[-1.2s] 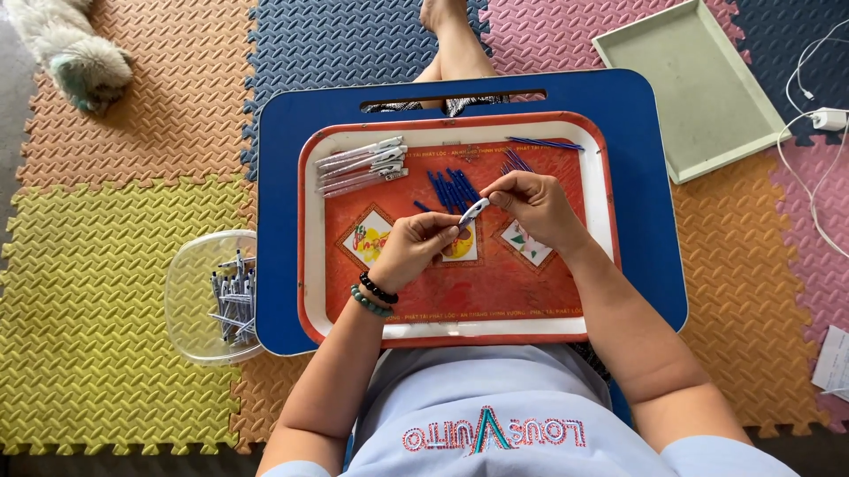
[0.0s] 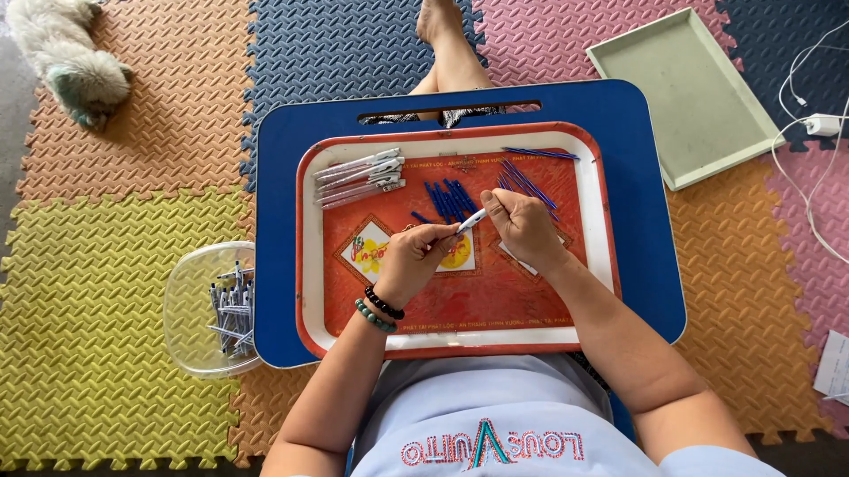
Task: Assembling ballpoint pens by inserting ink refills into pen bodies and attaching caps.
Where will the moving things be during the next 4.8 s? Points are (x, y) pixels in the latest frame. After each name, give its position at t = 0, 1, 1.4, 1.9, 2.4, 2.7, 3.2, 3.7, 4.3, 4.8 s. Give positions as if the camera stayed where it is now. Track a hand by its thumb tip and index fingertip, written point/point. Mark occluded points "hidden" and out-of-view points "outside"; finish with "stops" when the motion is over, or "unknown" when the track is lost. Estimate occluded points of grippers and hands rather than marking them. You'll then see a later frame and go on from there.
white pen body: (470, 221) (461, 209) (451, 204) (361, 187) hidden hidden hidden hidden hidden hidden
white pen body: hidden hidden hidden hidden hidden hidden (376, 169) (459, 213) (461, 220) (458, 223)
left hand: (453, 236)/(458, 224) (442, 227)/(450, 215) (434, 224)/(439, 212) (351, 210)/(356, 189) (205, 262)/(195, 250) (345, 179)/(349, 173) (366, 178)/(366, 169) (444, 227)/(451, 217) (445, 233)/(451, 222) (443, 236)/(450, 223)
right hand: (482, 195)/(500, 224) (485, 192)/(478, 182) (473, 187)/(463, 174) (473, 188)/(477, 183) (473, 185)/(483, 183) (475, 190)/(480, 181) (484, 184)/(489, 180) (490, 184)/(500, 176) (479, 195)/(486, 189) (479, 201)/(480, 201)

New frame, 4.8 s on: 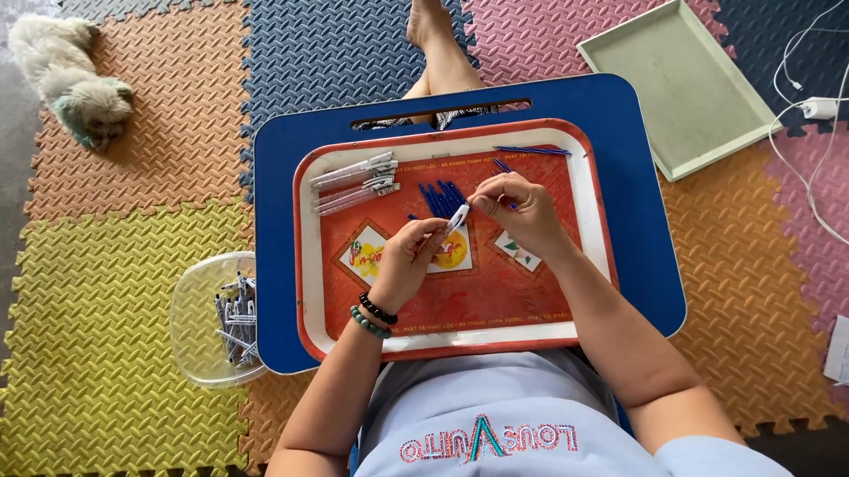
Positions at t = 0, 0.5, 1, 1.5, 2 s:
white pen body: (454, 223) (423, 222) (429, 221) (436, 220) (451, 230)
blue ink refill: hidden hidden (509, 193) (476, 188) (481, 198)
left hand: (440, 236)/(445, 224) (416, 222)/(423, 213) (420, 225)/(428, 209) (427, 234)/(432, 217) (430, 244)/(442, 230)
right hand: (472, 200)/(473, 200) (504, 197)/(522, 193) (508, 200)/(513, 194) (485, 187)/(483, 185) (468, 206)/(468, 201)

